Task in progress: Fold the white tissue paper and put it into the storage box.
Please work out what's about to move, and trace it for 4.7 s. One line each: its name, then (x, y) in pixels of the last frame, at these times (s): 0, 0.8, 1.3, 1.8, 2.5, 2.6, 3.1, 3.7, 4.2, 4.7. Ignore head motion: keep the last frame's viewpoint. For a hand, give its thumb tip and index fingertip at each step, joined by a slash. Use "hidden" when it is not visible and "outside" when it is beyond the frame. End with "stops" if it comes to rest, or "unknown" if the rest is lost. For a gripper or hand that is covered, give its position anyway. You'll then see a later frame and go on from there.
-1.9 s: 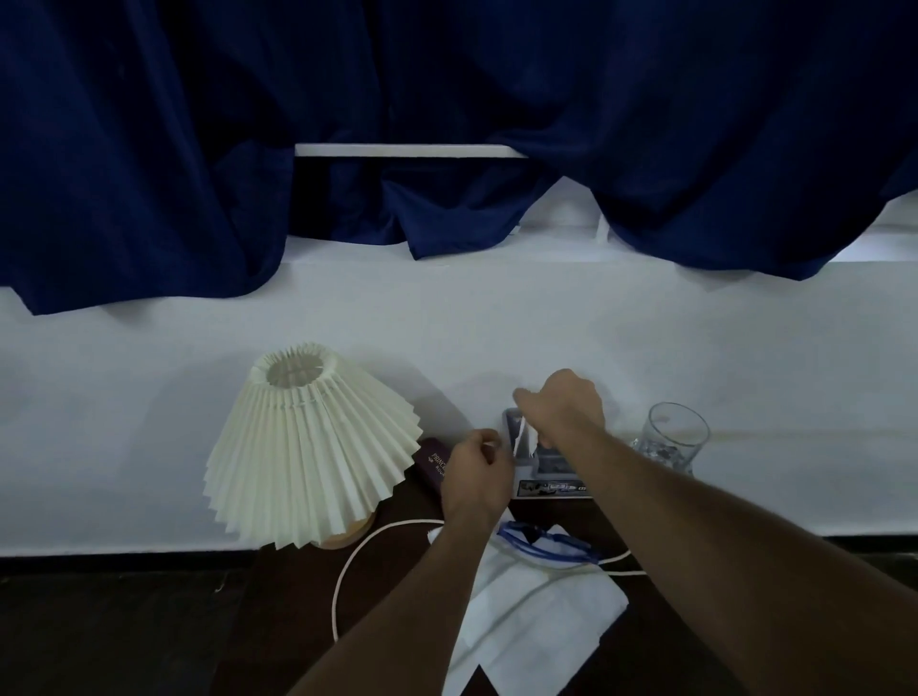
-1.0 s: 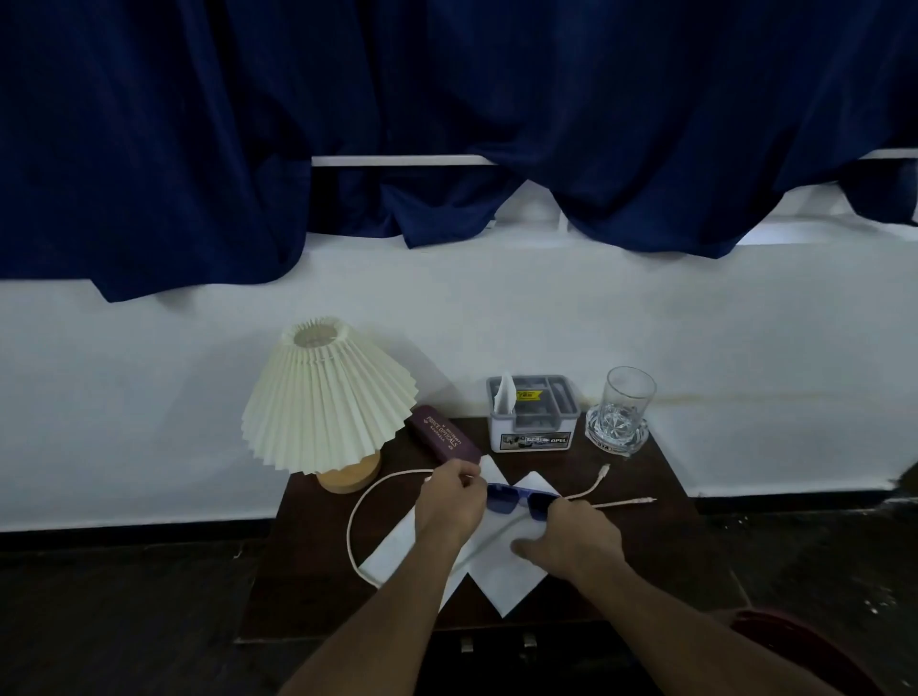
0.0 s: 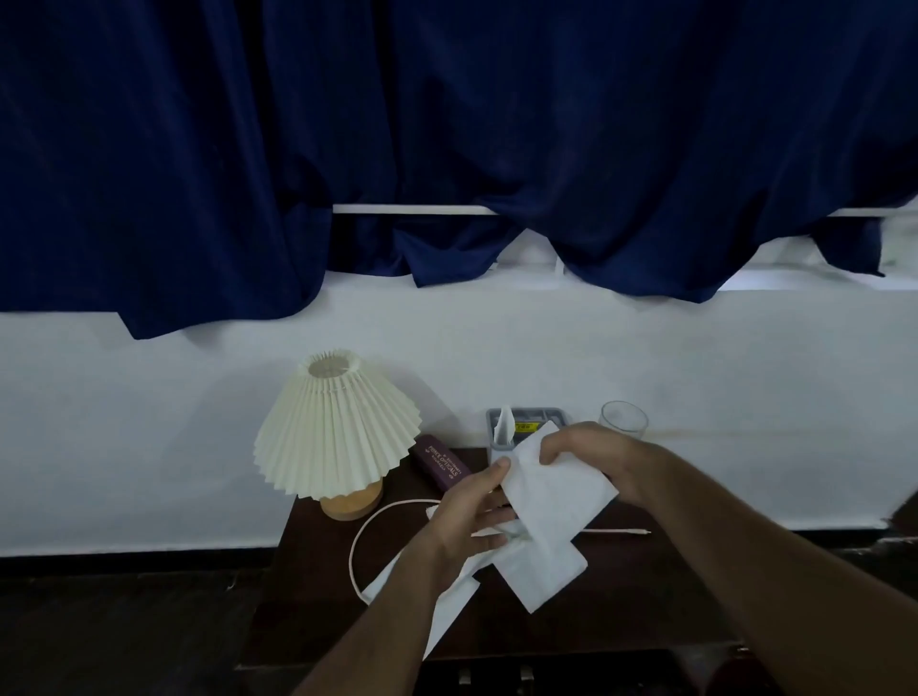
white tissue paper: (555, 485) (520, 481) (538, 477) (551, 401) (525, 394) (523, 397) (527, 395) (523, 406) stops
left hand: (511, 464)/(520, 476) (493, 444)/(518, 460) (513, 458)/(519, 456) (519, 401)/(520, 399) (500, 386)/(515, 377) (505, 389)/(517, 381) (503, 385)/(519, 398) (474, 378)/(489, 392) (481, 436)/(485, 454) (483, 512)/(486, 515)
right hand: (544, 464)/(537, 459) (546, 461)/(524, 460) (553, 462)/(545, 436) (568, 385)/(566, 384) (527, 375)/(516, 375) (525, 380)/(515, 381) (532, 380)/(519, 385) (526, 408)/(515, 396) (563, 498)/(580, 501) (550, 561)/(569, 556)

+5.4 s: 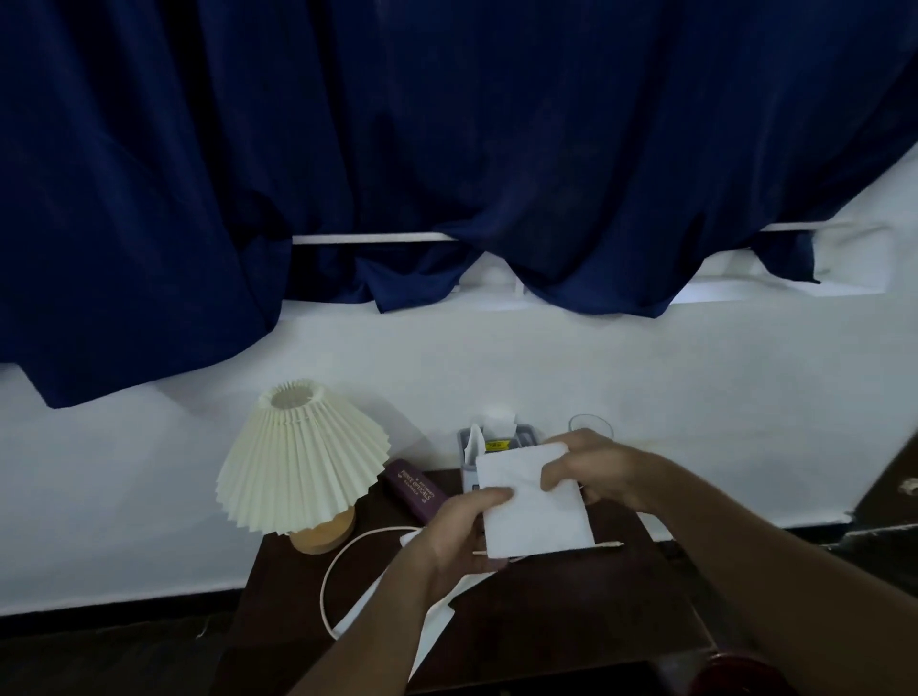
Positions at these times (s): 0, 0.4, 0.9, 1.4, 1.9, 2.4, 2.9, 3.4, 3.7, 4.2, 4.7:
white tissue paper: (534, 499) (534, 479) (536, 486) (546, 457) (534, 430) (527, 444) stops
white tissue paper: (427, 631) (427, 631) (427, 631) (427, 631) (427, 631) (427, 631) (427, 631) (379, 641) (390, 616) (420, 519) (537, 507)
left hand: (513, 494)/(519, 502) (507, 479)/(510, 471) (508, 469)/(515, 474) (515, 471)/(509, 451) (512, 468)/(511, 458) (511, 475)/(515, 468) (484, 500)/(491, 497) (393, 591)/(378, 564) (403, 575)/(381, 569) (427, 514)/(421, 505) (505, 475)/(499, 470)
right hand: (546, 486)/(531, 470) (559, 484)/(543, 469) (567, 468)/(545, 469) (564, 451)/(567, 453) (559, 415)/(556, 417) (530, 430)/(539, 429) (560, 407)/(570, 431) (486, 568)/(498, 573) (491, 572)/(502, 581) (473, 537)/(470, 543) (513, 486)/(509, 480)

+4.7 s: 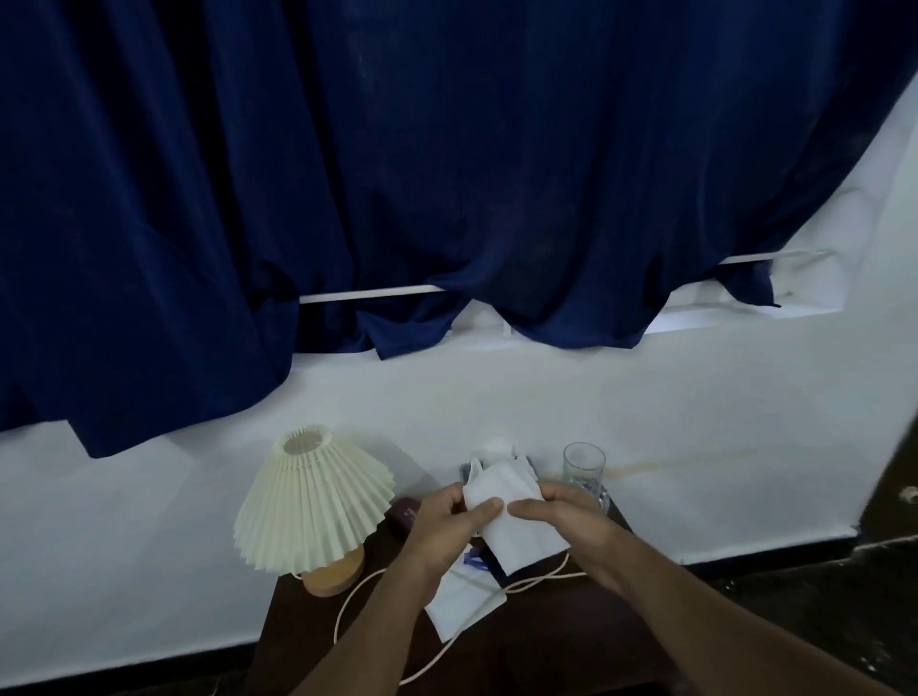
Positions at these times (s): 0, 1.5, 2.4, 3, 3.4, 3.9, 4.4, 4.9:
white tissue paper: (514, 517) (509, 480) (494, 454) (501, 465) (495, 466) (494, 475) (500, 471) (500, 471)
left hand: (501, 503)/(496, 499) (488, 499)/(496, 497) (490, 534)/(498, 532) (488, 534)/(496, 531) (485, 537)/(493, 533) (485, 535)/(492, 533) (448, 539)/(451, 542) (440, 599)/(417, 589)
right hand: (509, 512)/(506, 508) (524, 470)/(529, 470) (504, 433)/(493, 431) (511, 441)/(503, 444) (500, 443)/(494, 449) (497, 460)/(488, 466) (511, 443)/(508, 445) (506, 527)/(508, 532)

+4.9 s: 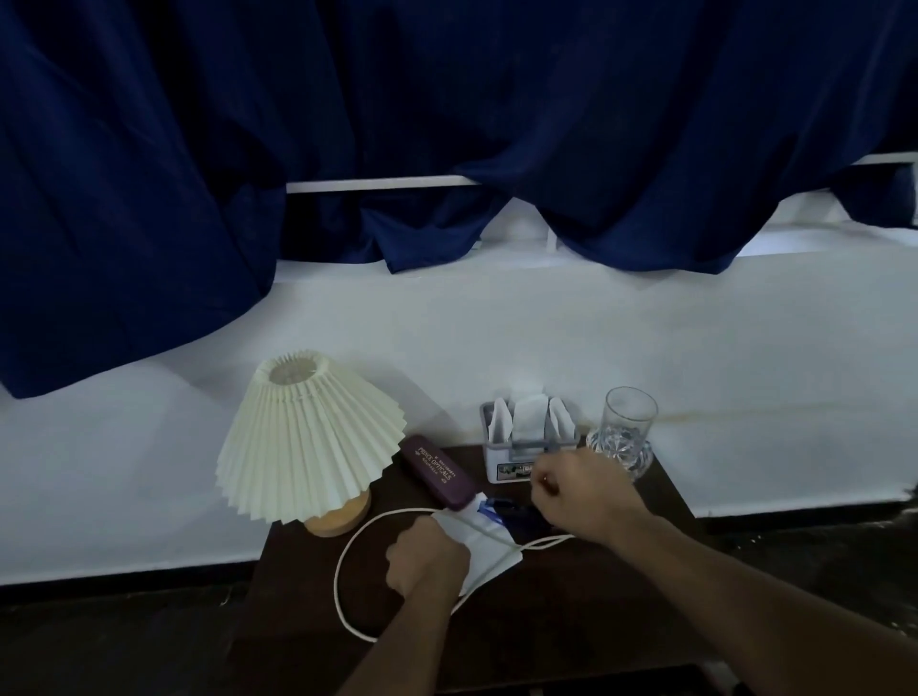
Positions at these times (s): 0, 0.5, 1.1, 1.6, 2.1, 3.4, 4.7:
white tissue paper: (480, 544) (458, 535) (546, 460) (542, 471) (549, 475) (543, 445) (529, 433)
left hand: (453, 551)/(428, 537) (438, 504)/(419, 500) (516, 441)/(514, 448) (494, 468)/(525, 459) (520, 479)/(539, 461) (541, 471)/(538, 476) (518, 508)/(519, 509)
right hand: (536, 482)/(537, 487) (516, 522)/(509, 535) (570, 467)/(559, 454) (599, 477)/(568, 470) (560, 471)/(561, 434) (567, 437)/(560, 433) (534, 429)/(526, 412)

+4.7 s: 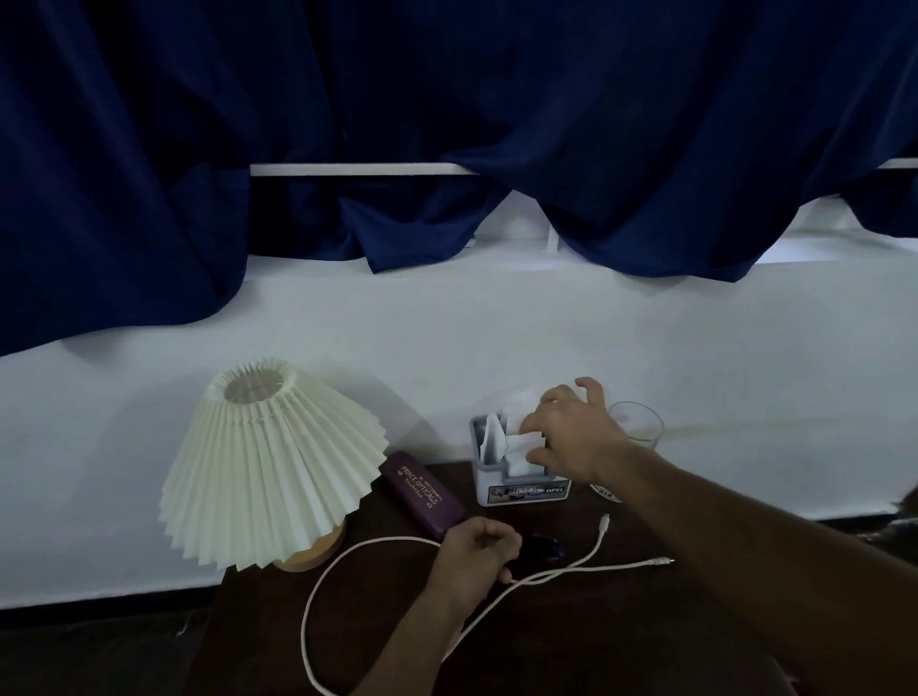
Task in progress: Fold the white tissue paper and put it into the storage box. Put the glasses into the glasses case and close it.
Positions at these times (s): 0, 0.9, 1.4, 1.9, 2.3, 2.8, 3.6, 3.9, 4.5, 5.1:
blue-framed sunglasses: (536, 551) (536, 551) (536, 551) (536, 551) (536, 551) (536, 551) (501, 539) (517, 527) (479, 610) (485, 615)
maroon glasses case: (423, 494) (394, 486) (391, 485) (445, 522) (496, 575) (474, 551) (404, 545) (412, 556) (475, 624) (472, 615)
left hand: (513, 541)/(515, 541) (388, 520)/(403, 521) (384, 508)/(397, 508) (437, 489)/(471, 497) (456, 509)/(484, 507) (414, 531)/(438, 523) (362, 549)/(373, 535) (368, 552)/(380, 541) (435, 538)/(475, 563) (431, 541)/(469, 560)
right hand: (531, 450)/(522, 429) (401, 501)/(419, 475) (402, 495)/(417, 474) (463, 529)/(470, 493) (489, 522)/(494, 493) (536, 445)/(528, 487) (514, 540)/(515, 516) (544, 524)/(540, 522) (484, 547)/(468, 571) (471, 579)/(464, 537)

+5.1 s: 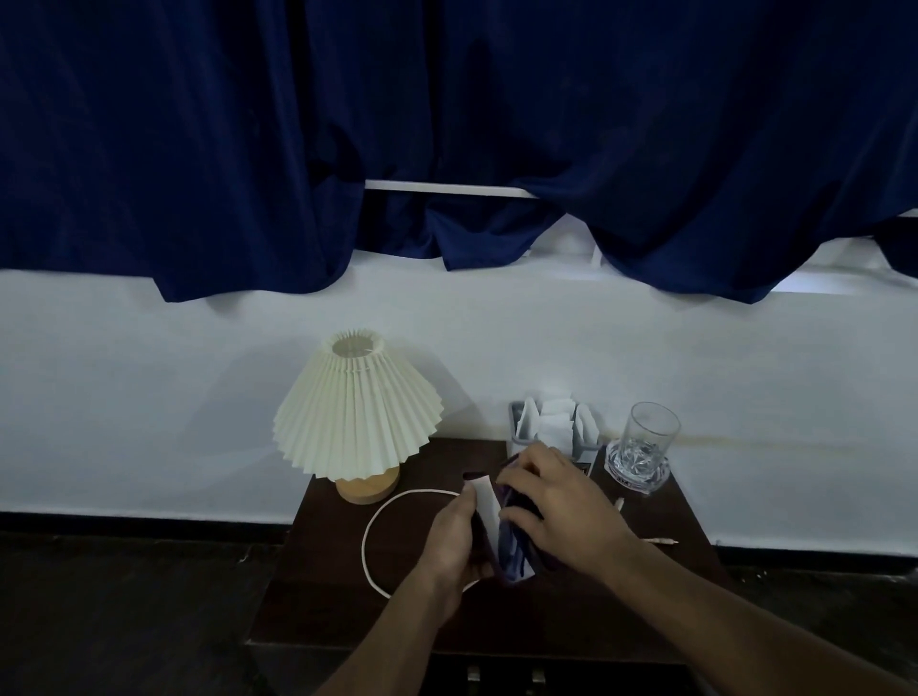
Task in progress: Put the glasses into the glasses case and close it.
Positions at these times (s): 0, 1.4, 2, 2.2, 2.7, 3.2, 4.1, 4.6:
blue-framed sunglasses: (514, 538) (494, 508) (502, 512) (499, 507) (506, 465) (514, 482) (519, 478) (507, 527)
maroon glasses case: (505, 530) (497, 492) (501, 493) (497, 486) (499, 496) (508, 520) stops
left hand: (473, 486)/(502, 506) (459, 480)/(484, 481) (472, 490)/(489, 490) (470, 487)/(491, 491) (474, 485)/(495, 487) (488, 497)/(503, 498) (472, 483)/(489, 488) (493, 491)/(519, 491)
right hand: (504, 513)/(501, 482) (520, 465)/(534, 447) (538, 480)/(533, 459) (513, 513)/(523, 508) (510, 505)/(505, 497) (496, 514)/(536, 471) (508, 437)/(529, 464) (495, 479)/(510, 505)

